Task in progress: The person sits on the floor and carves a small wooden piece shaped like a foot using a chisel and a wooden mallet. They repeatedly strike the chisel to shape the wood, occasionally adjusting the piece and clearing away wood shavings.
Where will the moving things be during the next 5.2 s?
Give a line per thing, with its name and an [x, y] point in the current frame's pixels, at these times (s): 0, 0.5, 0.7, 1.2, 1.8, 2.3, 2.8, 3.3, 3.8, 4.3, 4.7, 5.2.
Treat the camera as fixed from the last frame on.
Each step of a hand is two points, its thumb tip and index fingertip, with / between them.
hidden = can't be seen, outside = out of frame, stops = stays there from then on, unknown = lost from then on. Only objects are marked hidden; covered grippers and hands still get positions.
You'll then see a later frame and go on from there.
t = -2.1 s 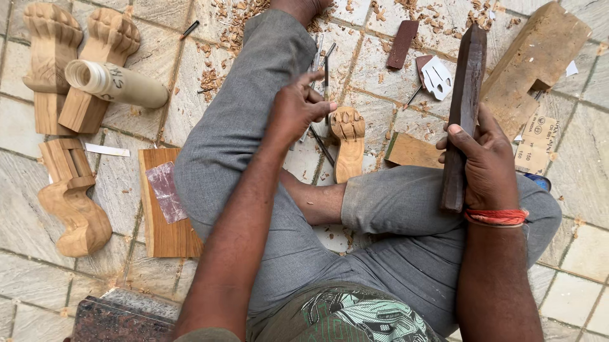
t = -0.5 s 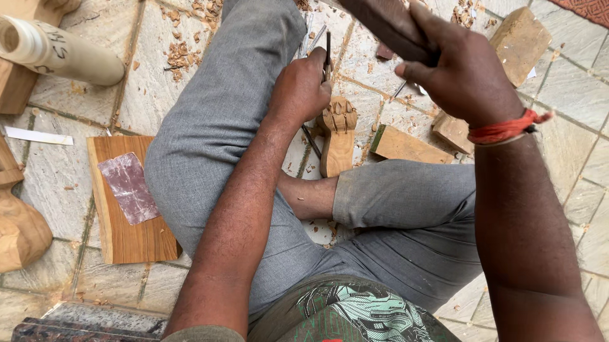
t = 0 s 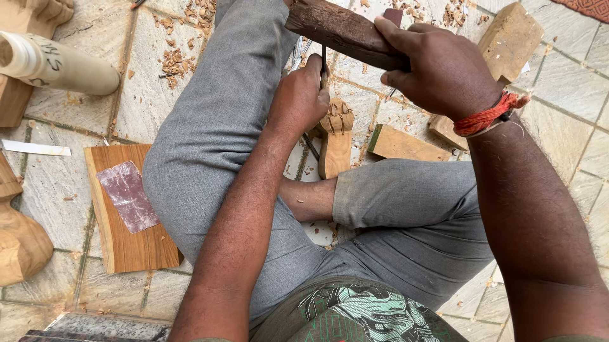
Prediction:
dark wooden mallet stick: [385, 49] [406, 38] [393, 48] [385, 54] [398, 79] [449, 80] [443, 81] [431, 79] [424, 72] [413, 56] [421, 42] [401, 54]
thin metal chisel: [324, 68] [315, 64] [315, 65] [322, 68] [331, 80] [321, 70] [324, 54] [334, 64] [339, 66] [338, 70] stops
left hand: [320, 90]/[317, 71] [317, 90]/[310, 75] [318, 89]/[310, 72] [319, 94]/[315, 75] [326, 101]/[322, 84] [327, 87]/[319, 75] [331, 70]/[326, 58] [336, 78]/[332, 65] [338, 83]/[333, 71] [338, 85]/[334, 67] [337, 85]/[333, 71] [336, 85]/[331, 73]
right hand: [382, 74]/[388, 18] [383, 58]/[393, 11] [389, 76]/[386, 18] [382, 81]/[387, 25] [400, 108]/[412, 54] [432, 95]/[457, 57] [428, 93]/[450, 57] [415, 94]/[435, 56] [404, 85]/[432, 41] [408, 79]/[413, 30] [408, 64]/[417, 41] [399, 73]/[403, 28]

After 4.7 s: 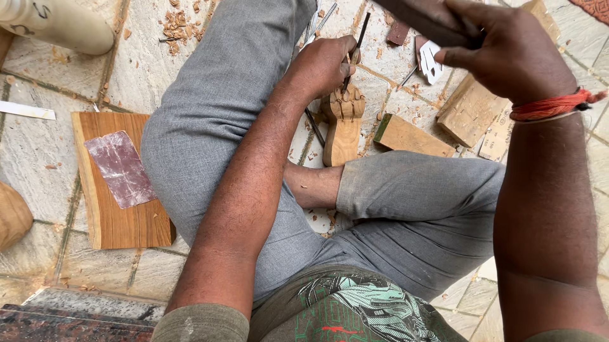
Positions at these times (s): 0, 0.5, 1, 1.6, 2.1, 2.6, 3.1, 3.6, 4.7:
dark wooden mallet stick: [452, 27] [430, 38] [451, 63] [482, 71] [485, 69] [479, 68] [478, 73] [473, 73] [472, 79]
thin metal chisel: [355, 52] [352, 56] [317, 37] hidden hidden hidden hidden hidden hidden
thin dark metal gouge: [315, 128] [315, 128] [315, 128] [316, 139] [304, 110] [340, 51] [355, 64] [347, 52] [344, 69]
left hand: [352, 67]/[349, 53] [351, 68]/[347, 54] [310, 76]/[306, 66] [300, 120]/[292, 119] [300, 126]/[292, 113] [342, 65]/[338, 56] [351, 81]/[355, 69] [348, 62]/[340, 50] [328, 86]/[332, 85]
right hand: [435, 50]/[447, 25] [425, 59]/[436, 8] [445, 80]/[454, 40] [469, 77]/[483, 41] [477, 72]/[489, 41] [469, 70]/[482, 36] [466, 69]/[478, 34] [464, 72]/[476, 38] [463, 78]/[475, 44]

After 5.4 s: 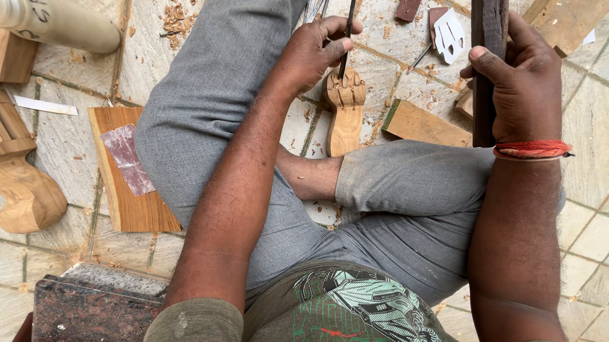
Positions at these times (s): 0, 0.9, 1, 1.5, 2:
dark wooden mallet stick: [488, 52] [449, 15] [451, 14] [465, 11] [484, 31]
thin dark metal gouge: [347, 38] [346, 41] [346, 40] [349, 41] [333, 49]
left hand: [353, 41]/[358, 28] [351, 48]/[352, 43] [350, 48]/[349, 43] [350, 51]/[347, 44] [343, 67]/[340, 60]
right hand: [471, 55]/[493, 9] [429, 37]/[446, 19] [434, 35]/[447, 14] [435, 36]/[449, 17] [446, 59]/outside

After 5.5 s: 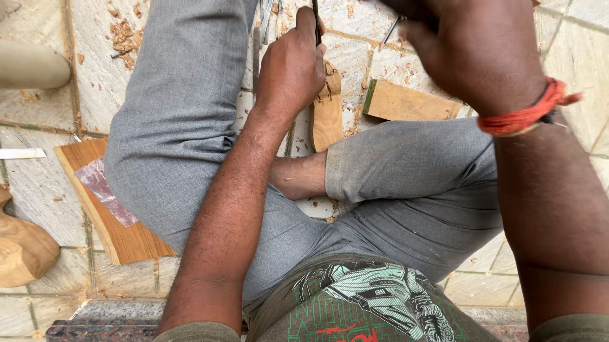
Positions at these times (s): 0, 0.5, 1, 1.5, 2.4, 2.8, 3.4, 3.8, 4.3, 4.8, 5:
dark wooden mallet stick: [419, 10] [470, 23] [483, 13] [486, 14] [482, 7] outside outside outside [476, 1] stops
thin dark metal gouge: [317, 27] [323, 38] [291, 91] [296, 88] [307, 137] stops
wide flat metal chisel: [307, 64] [307, 64] [307, 64] [307, 64] [307, 64] [302, 74] [282, 88] [292, 99] [260, 94] [313, 134] [294, 115]
left hand: [322, 49]/[312, 31] [312, 55]/[304, 45] [277, 100]/[274, 87] [273, 98]/[272, 85] [248, 72]/[251, 70] [268, 79]/[257, 71] [281, 68]/[277, 62] [292, 61]/[289, 53] [262, 44]/[254, 44] [299, 79]/[292, 74] [279, 55]/[273, 40]
right hand: [408, 28]/[420, 9] [442, 30]/[452, 8] outside outside outside outside outside outside [472, 1]/outside [470, 1]/outside [471, 1]/outside

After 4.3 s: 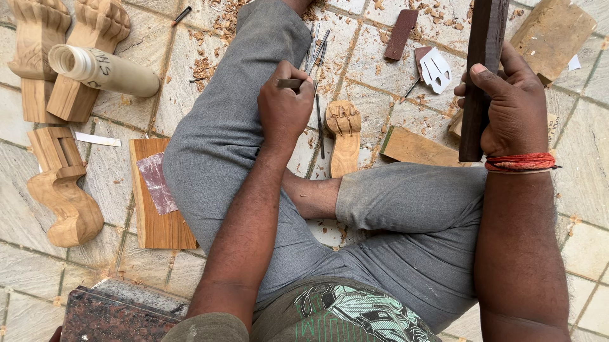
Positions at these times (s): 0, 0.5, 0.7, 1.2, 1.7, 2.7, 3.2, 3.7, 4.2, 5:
dark wooden mallet stick: [481, 71] [479, 72] [479, 72] [483, 70] [408, 148] [393, 165] [391, 185] [385, 184] [383, 178] [381, 188]
wide flat metal chisel: [293, 84] [316, 109] [300, 89] [332, 115] [331, 122] [332, 133] [334, 136] stops
left hand: [309, 85]/[303, 84] [332, 114]/[328, 110] [320, 93]/[318, 82] [334, 116]/[337, 114] [344, 149]/[342, 143] [337, 142]/[338, 139] [335, 141]/[336, 138] [330, 137]/[330, 139] [332, 152]/[335, 146] [331, 146]/[334, 144]
right hand: [475, 70]/[487, 38] [473, 70]/[490, 37] [473, 69]/[489, 35] [471, 69]/[487, 36] [414, 148]/[412, 128] [398, 154]/[394, 147] [395, 158]/[393, 148] [393, 150]/[397, 144] [393, 168]/[388, 160] [382, 163]/[392, 159]

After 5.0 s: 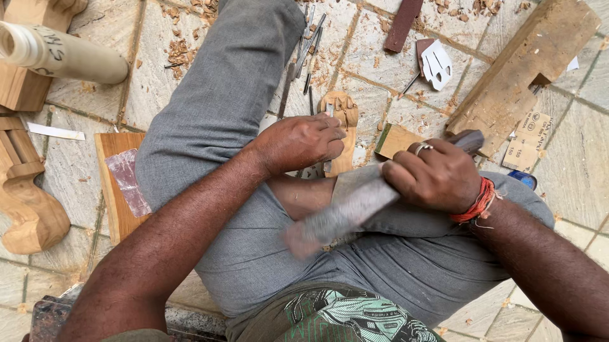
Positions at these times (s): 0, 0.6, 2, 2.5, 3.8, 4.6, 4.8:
dark wooden mallet stick: [383, 192] [385, 193] [435, 102] [468, 65] [467, 71] [464, 76] [468, 71]
wide flat metal chisel: [329, 138] [330, 122] [305, 71] [308, 72] [310, 76] [308, 126] [308, 126]
left hand: [330, 146]/[333, 144] [324, 141]/[327, 138] [316, 79]/[316, 73] [321, 85]/[318, 76] [321, 87]/[314, 75] [285, 104]/[282, 106] [292, 105]/[283, 101]
right hand: [385, 166]/[395, 162] [391, 159]/[403, 154] [434, 107]/[459, 112] [456, 91]/[482, 92] [467, 90]/[492, 77] [465, 95]/[491, 81] [467, 96]/[492, 80]

